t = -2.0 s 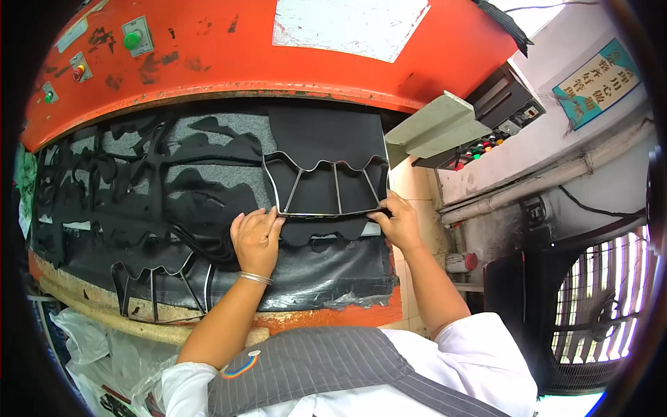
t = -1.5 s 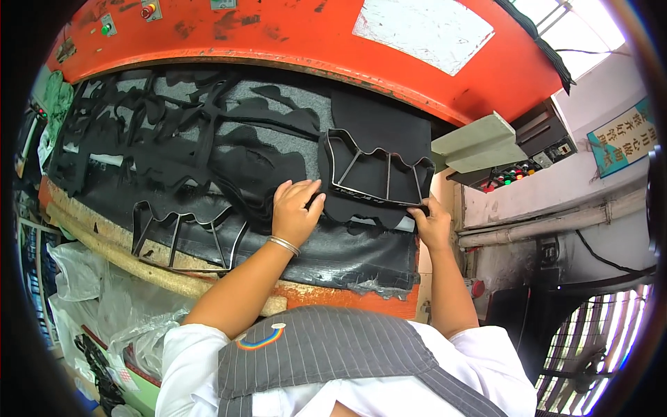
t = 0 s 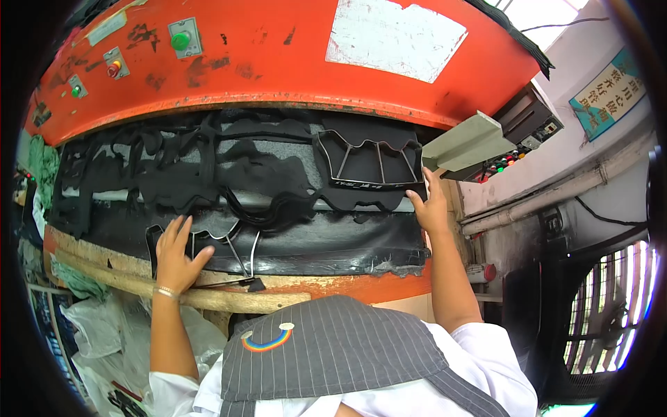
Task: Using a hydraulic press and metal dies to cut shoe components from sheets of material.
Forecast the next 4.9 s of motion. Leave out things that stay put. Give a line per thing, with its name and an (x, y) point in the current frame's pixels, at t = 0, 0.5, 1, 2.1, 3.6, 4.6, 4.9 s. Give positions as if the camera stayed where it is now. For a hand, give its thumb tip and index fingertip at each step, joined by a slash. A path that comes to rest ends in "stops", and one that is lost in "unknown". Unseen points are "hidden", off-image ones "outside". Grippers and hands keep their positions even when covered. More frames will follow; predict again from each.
wavy steel cutting die with white lettering: (371, 163) (381, 183) hidden hidden (383, 170) (371, 140) (370, 138)
left hand: (210, 254)/(189, 220) (221, 271)/(198, 229) (49, 138)/(41, 140) (251, 283)/(238, 262) (376, 178)/(378, 163) (333, 170)/(325, 153) (329, 169)/(322, 156)
right hand: (409, 193)/(423, 170) (298, 180)/(311, 143) (147, 100)/(142, 85) (272, 289)/(285, 265) (398, 207)/(390, 200) (366, 168)/(371, 164) (376, 164)/(377, 144)

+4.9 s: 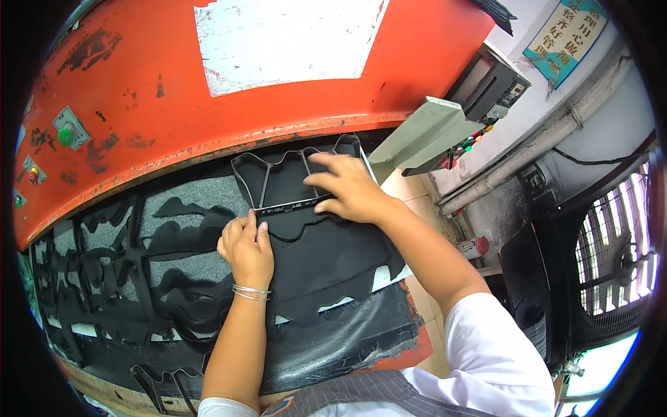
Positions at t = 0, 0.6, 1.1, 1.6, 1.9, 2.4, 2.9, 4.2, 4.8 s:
wavy steel cutting die with white lettering: (300, 179) (310, 178) (317, 179) (283, 210) hidden hidden hidden (306, 174) (297, 183)
left hand: (264, 228)/(252, 213) (274, 229)/(267, 214) (279, 231)/(273, 215) (70, 220)/(56, 215) unknown
right hand: (319, 208)/(313, 181) (370, 196)/(376, 160) (374, 198)/(379, 162) (295, 223)/(295, 179) (49, 240)/(43, 199) (88, 309)/(73, 274) (236, 358)/(232, 335) (315, 204)/(325, 200) (314, 224)/(322, 189)

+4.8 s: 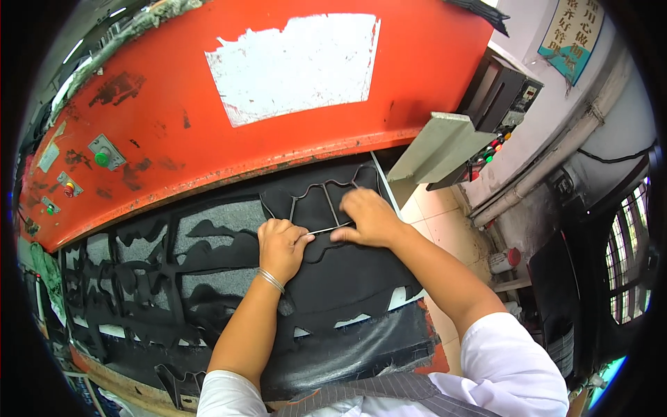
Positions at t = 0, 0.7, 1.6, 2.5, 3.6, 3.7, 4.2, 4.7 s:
wavy steel cutting die with white lettering: (319, 204) (453, 114) (432, 229) (409, 223) (391, 241) (391, 241) (391, 241) (384, 220)
stack of black fabric pieces: (319, 203) (318, 197) (338, 181) (156, 214) (199, 309) (196, 314) (85, 343) hidden
stack of black fabric pieces: (344, 273) (344, 273) (344, 273) (344, 273) (344, 273) (344, 273) (344, 273) (331, 266)
left hand: (312, 237)/(306, 234) (284, 201)/(278, 198) (329, 203)/(312, 177) (120, 211)/(134, 198) (154, 307)/(164, 295) (147, 310)/(155, 300) (72, 346)/(75, 330) (326, 279)/(322, 242)
right hand: (337, 242)/(345, 209) (439, 208)/(421, 189) (422, 245)/(398, 234) (402, 208)/(389, 217) (256, 266)/(258, 258) (252, 260)/(258, 258) (262, 249)/(269, 237) (356, 242)/(367, 237)

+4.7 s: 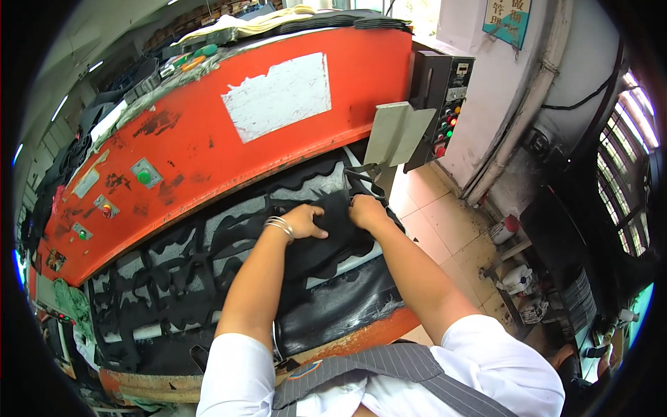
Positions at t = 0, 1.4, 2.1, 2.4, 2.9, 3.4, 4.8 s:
wavy steel cutting die with white lettering: (365, 190) (388, 191) (370, 203) (367, 202) (364, 204) (367, 200) hidden
stack of black fabric pieces: (328, 224) (348, 213) (347, 212) (347, 208) (343, 207) (337, 212) outside
left hand: (328, 236)/(321, 214) (337, 238)/(320, 209) (339, 236)/(334, 218) (339, 234)/(330, 214) (338, 230)/(326, 216) (345, 242)/(337, 225) outside
right hand: (347, 210)/(356, 207) (380, 192)/(377, 194) (361, 215)/(360, 217) (360, 215)/(361, 217) (355, 219)/(359, 222) (359, 212)/(364, 217) (280, 403)/(274, 382)

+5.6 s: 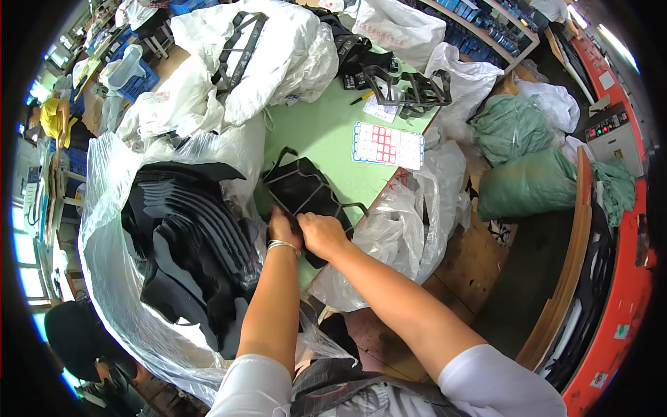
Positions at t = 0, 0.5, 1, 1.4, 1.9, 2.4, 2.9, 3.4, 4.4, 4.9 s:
layered black fabric sheet: (586, 292) (586, 292) (586, 292) (586, 292) (586, 292) (586, 292) (527, 346) (536, 341) (523, 360) (540, 356)
stack of black fabric pieces: (308, 208) (309, 189) hidden hidden hidden hidden hidden hidden hidden hidden
left hand: (271, 205)/(284, 203) (276, 184)/(287, 185) (295, 166)/(301, 144) (499, 410)/(518, 401) (482, 414)/(497, 410) (543, 387)/(550, 383) (578, 331)/(584, 318) (579, 317)/(580, 312) (572, 307)/(570, 300) (572, 320)/(569, 288)
right hand: (304, 226)/(303, 222) (357, 253)/(355, 239) (507, 372)/(523, 363) outside outside unknown

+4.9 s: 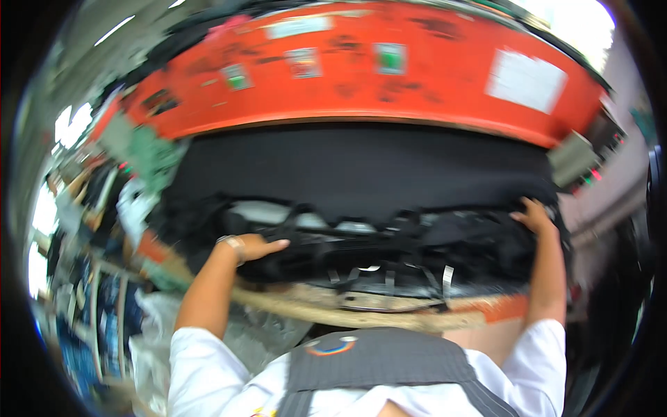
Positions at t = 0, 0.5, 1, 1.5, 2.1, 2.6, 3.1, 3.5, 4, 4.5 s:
layered black fabric sheet: (365, 193) (262, 194) (263, 184) (290, 176) (310, 168) (352, 157) (390, 162) (366, 165) (361, 179) (382, 184)
left hand: (289, 244)/(266, 255) (165, 181)/(167, 185) (194, 162)/(188, 164) (191, 156)/(185, 155) (184, 142)/(191, 140) (239, 155)/(251, 163) (236, 149)/(244, 150) (237, 151)/(248, 152) (255, 156)/(252, 168) (257, 162)/(247, 181)
right hand: (515, 221)/(525, 200) (523, 219)/(533, 210) (422, 199)/(441, 223) (413, 183)/(420, 196) (444, 164)/(439, 161) (499, 169)/(496, 163) (543, 185)/(541, 179) (556, 178)/(546, 166) (508, 179)/(513, 187) (497, 211)/(509, 204)

